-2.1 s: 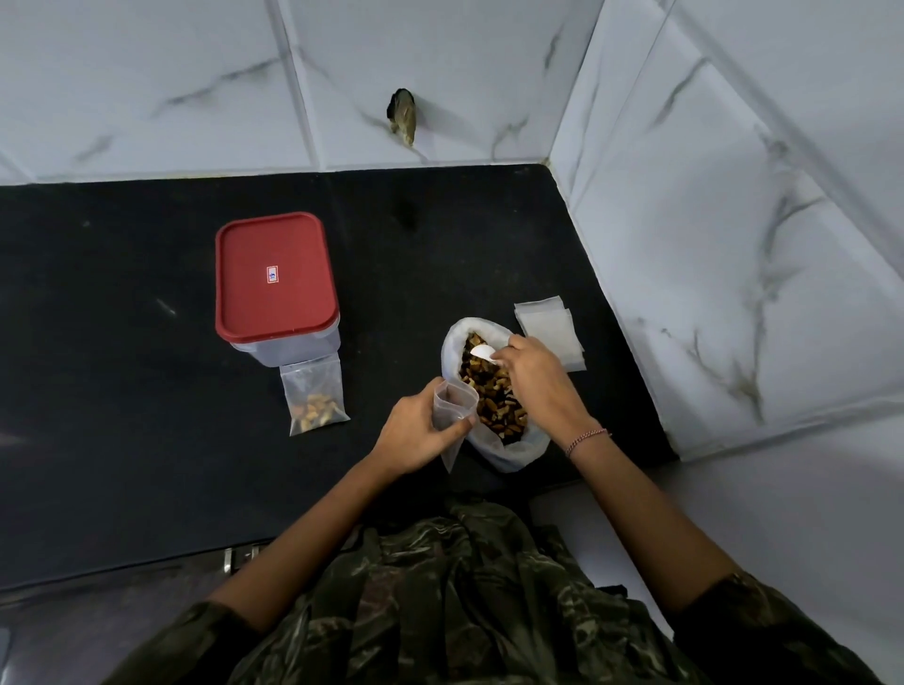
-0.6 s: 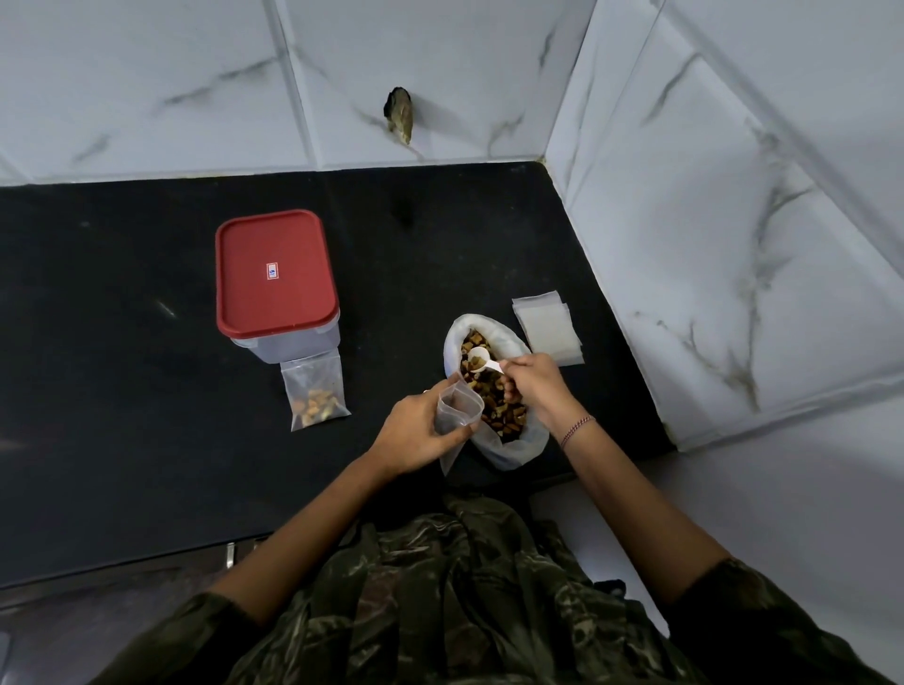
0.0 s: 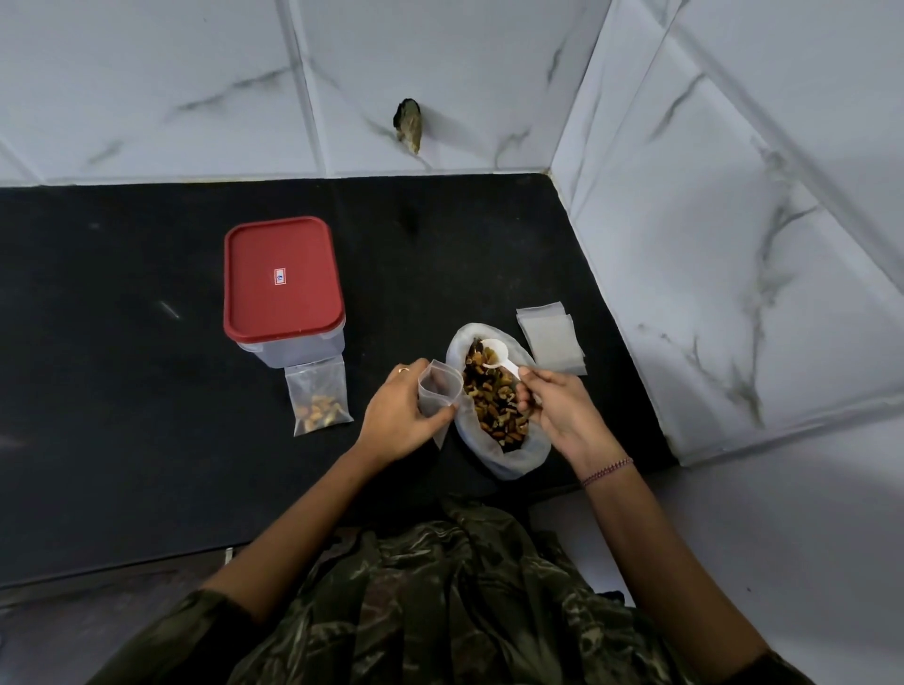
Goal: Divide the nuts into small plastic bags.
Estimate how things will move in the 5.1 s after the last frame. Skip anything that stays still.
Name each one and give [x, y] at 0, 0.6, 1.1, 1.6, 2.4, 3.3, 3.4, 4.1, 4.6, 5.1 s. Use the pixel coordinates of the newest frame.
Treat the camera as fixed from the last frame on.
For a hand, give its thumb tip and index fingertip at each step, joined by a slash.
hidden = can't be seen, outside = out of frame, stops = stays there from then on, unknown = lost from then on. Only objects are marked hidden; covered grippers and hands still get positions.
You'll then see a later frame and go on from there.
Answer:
white plastic measuring spoon: [504, 362] [441, 357] [444, 340] [492, 413] [496, 365] [495, 363] [496, 367] [505, 376] [473, 356] [421, 361]
small clear zip bag: [439, 395] [438, 375] [431, 368] [434, 384] [442, 412] [446, 415] [448, 416] [443, 413] [435, 385] [425, 376]
left hand: [459, 402]/[441, 385] [465, 376]/[447, 354] [458, 365]/[437, 346] [458, 388]/[440, 371] [463, 417]/[443, 405] [466, 415]/[443, 408] [468, 414]/[445, 407] [465, 414]/[442, 406] [455, 391]/[428, 369] [448, 374]/[421, 348]
right hand: [516, 372]/[507, 373] [465, 373]/[458, 354] [481, 359]/[466, 347] [514, 448]/[506, 423] [510, 383]/[507, 361] [505, 378]/[498, 359] [507, 378]/[497, 365] [523, 384]/[511, 381] [493, 363]/[483, 364] [456, 384]/[449, 357]

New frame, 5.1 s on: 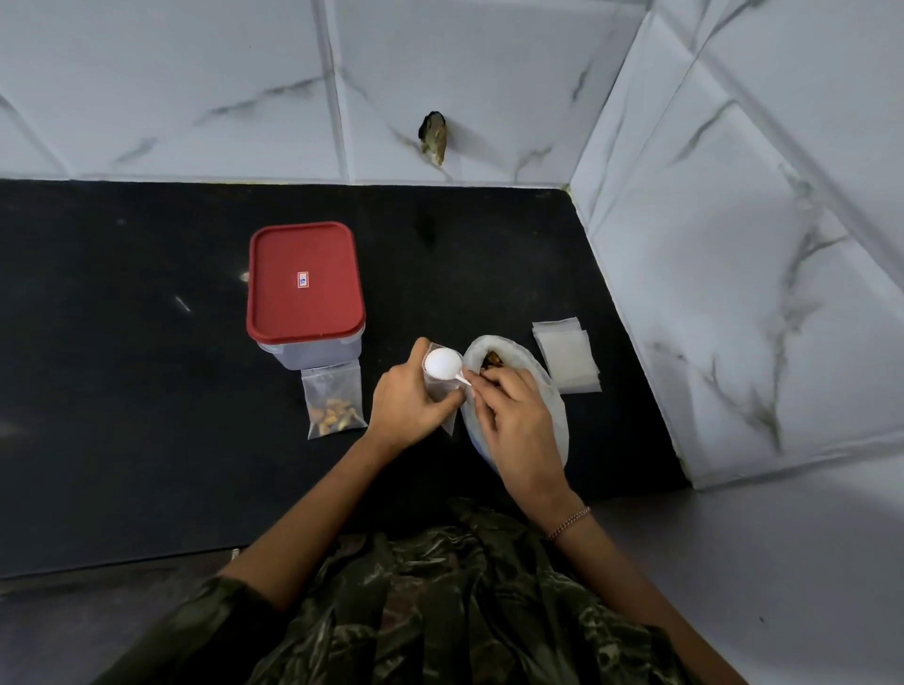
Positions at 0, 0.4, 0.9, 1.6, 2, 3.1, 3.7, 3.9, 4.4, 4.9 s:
white plastic measuring spoon: [453, 371] [474, 365] [451, 378] [418, 395] stops
small clear zip bag: [444, 386] [439, 378] [400, 390] [379, 389] [378, 385] [419, 360] [418, 348] [424, 356] [416, 351] [406, 352]
left hand: [467, 385]/[440, 358] [465, 380]/[435, 356] [422, 390]/[399, 373] [406, 387]/[377, 371] [421, 388]/[366, 368] [398, 329]/[403, 338] [407, 328]/[412, 331] [410, 328]/[411, 332] [406, 320]/[410, 325] [403, 330]/[401, 331]
right hand: [475, 395]/[470, 368] [487, 381]/[486, 368] [456, 391]/[457, 386] [407, 359]/[409, 327] [402, 384]/[403, 377] [417, 338]/[420, 326] [417, 332]/[422, 322] [430, 331]/[436, 330] [433, 333]/[433, 327] [426, 336]/[426, 330]

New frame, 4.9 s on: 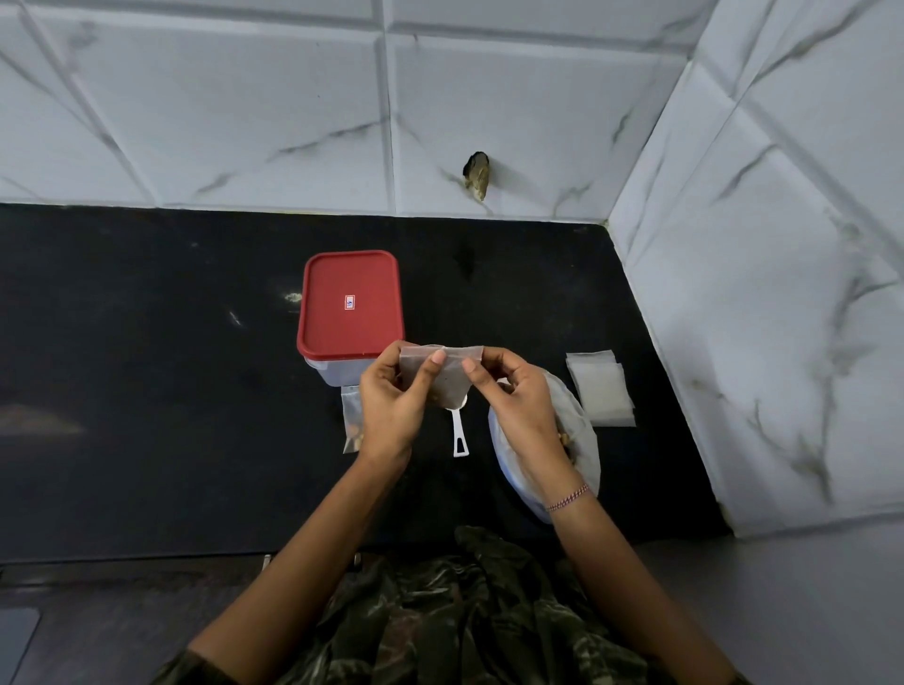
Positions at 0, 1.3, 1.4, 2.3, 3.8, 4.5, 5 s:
small clear zip bag: [444, 374] [383, 428] [370, 430] [366, 409] [364, 428] stops
left hand: [441, 354]/[440, 354] [359, 422]/[354, 415] [349, 425]/[341, 415] [357, 445]/[355, 420] [443, 386]/[432, 360] [584, 364]/[581, 368] [589, 360]/[583, 367]
right hand: [463, 360]/[463, 354] [393, 434]/[405, 411] [385, 434]/[398, 407] [378, 449]/[370, 425] [461, 399]/[464, 362] [613, 388]/[632, 378] [624, 371]/[629, 372]

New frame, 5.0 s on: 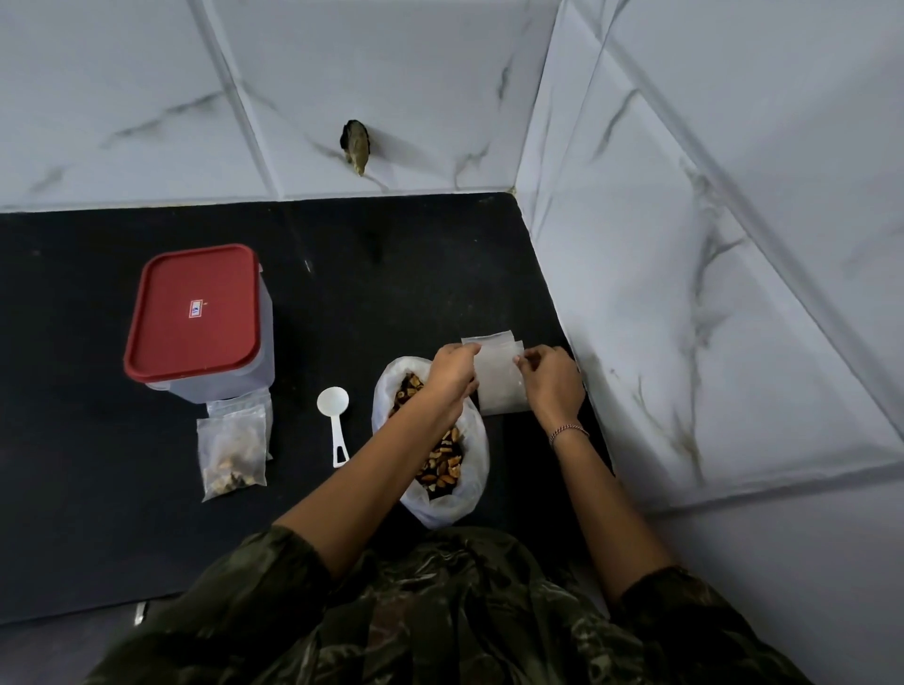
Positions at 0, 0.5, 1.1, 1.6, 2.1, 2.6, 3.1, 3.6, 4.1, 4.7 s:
small clear zip bag: [496, 371] [483, 350] [363, 361] [333, 372] [337, 380] [336, 386] [313, 410] [323, 416] [323, 407] [314, 404]
left hand: [478, 346]/[478, 353] [448, 335]/[441, 318] [350, 335]/[349, 328] [331, 343]/[340, 328] [319, 359]/[332, 343] [333, 364]/[341, 343] [345, 442]/[350, 373] [356, 437]/[350, 399] [358, 427]/[338, 364] [351, 432]/[332, 361]
right hand: [520, 352]/[527, 353] [503, 328]/[507, 328] [370, 369]/[370, 352] [340, 383]/[343, 363] [316, 405]/[357, 382] [321, 409]/[347, 399] [318, 429]/[324, 431] [332, 450]/[333, 428] [320, 443]/[321, 401] [294, 426]/[307, 427]

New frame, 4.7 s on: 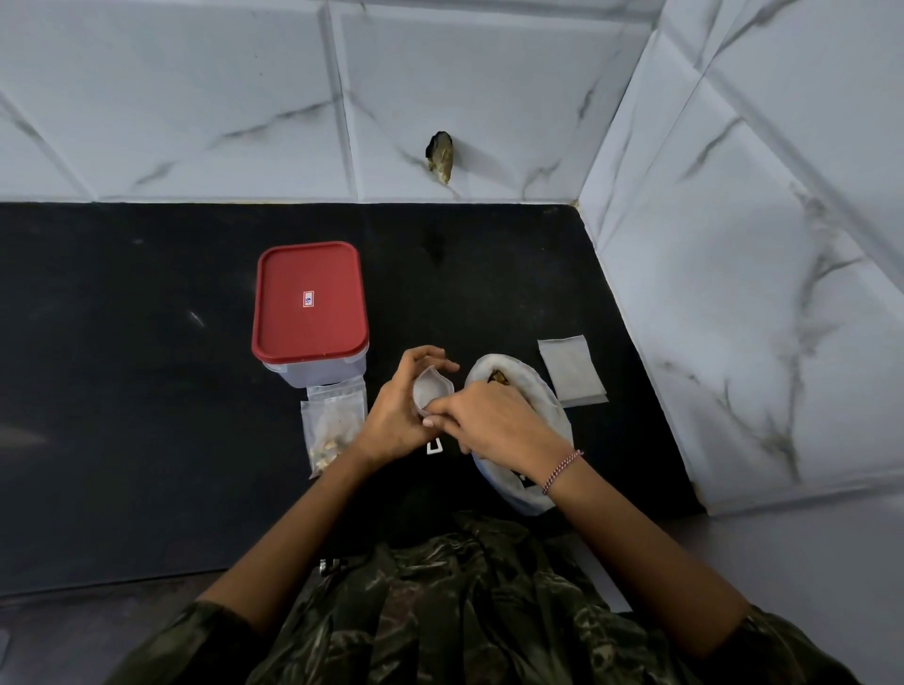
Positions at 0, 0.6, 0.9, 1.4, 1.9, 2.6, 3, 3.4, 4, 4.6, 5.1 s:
white plastic measuring spoon: [434, 445] [434, 445] [434, 445] [415, 395] [549, 438] [543, 447] [525, 392] [546, 398] [533, 393] [526, 405] [520, 410]
small clear zip bag: [432, 391] [419, 400] [400, 405] [397, 416] [437, 427] [471, 433] [472, 434] [458, 414] [463, 419] stops
left hand: [462, 419]/[443, 353] [443, 424]/[427, 379] [435, 407]/[417, 382] [433, 421]/[411, 396] [469, 440]/[443, 410] [492, 457]/[470, 426] [491, 457]/[471, 424] [484, 428]/[461, 401] [483, 433]/[464, 412] stops
right hand: [422, 409]/[424, 412] [417, 429]/[429, 431] [455, 375]/[455, 371] [427, 407]/[427, 392] [557, 447]/[549, 429] [548, 453]/[540, 454] [522, 396]/[514, 379] [546, 400]/[541, 391] [532, 413]/[526, 395] [530, 414]/[521, 398] [518, 405]/[515, 400]

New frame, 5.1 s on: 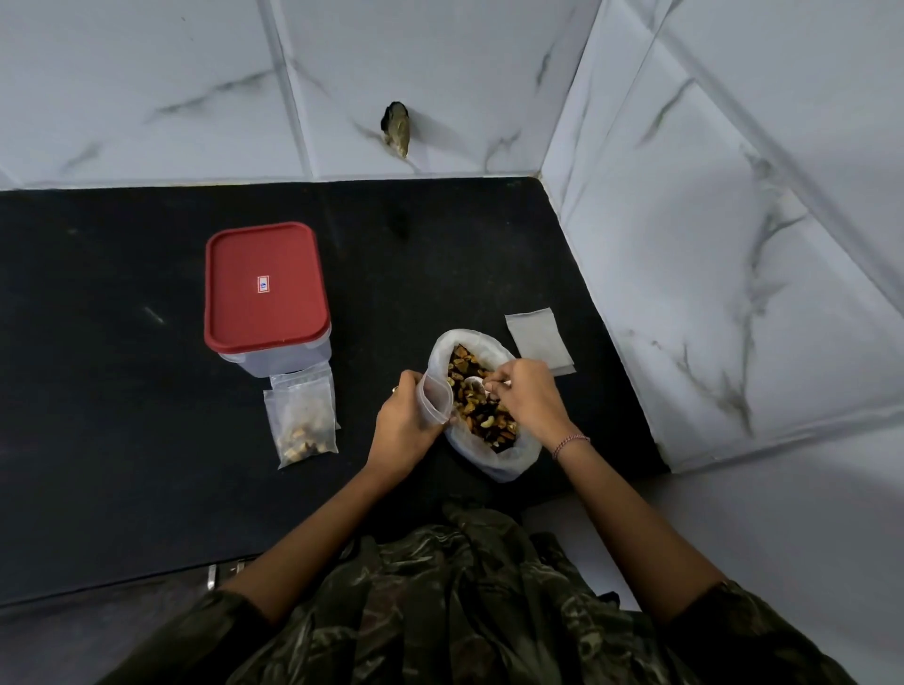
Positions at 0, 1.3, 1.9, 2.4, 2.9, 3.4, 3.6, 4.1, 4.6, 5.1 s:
white plastic measuring spoon: [482, 384] [465, 355] [433, 354] [498, 359] [478, 396] [483, 367] [484, 379] [497, 389] [493, 380] [498, 388]
small clear zip bag: [434, 400] [429, 370] [423, 365] [415, 365] [431, 397] [433, 401] [437, 403] [439, 403] [447, 400] [450, 398]
left hand: [457, 414]/[428, 386] [458, 376]/[428, 355] [459, 364]/[426, 343] [450, 375]/[418, 350] [455, 413]/[431, 381] [452, 416]/[432, 383] [454, 419]/[437, 390] [456, 417]/[441, 389] [463, 411]/[448, 393] [464, 410]/[451, 391]
right hand: [487, 381]/[484, 376] [474, 359]/[473, 350] [452, 380]/[443, 360] [505, 364]/[505, 350] [485, 434]/[484, 407] [497, 378]/[484, 363] [497, 380]/[487, 372] [507, 389]/[503, 383] [501, 390]/[494, 375] [504, 386]/[502, 385]

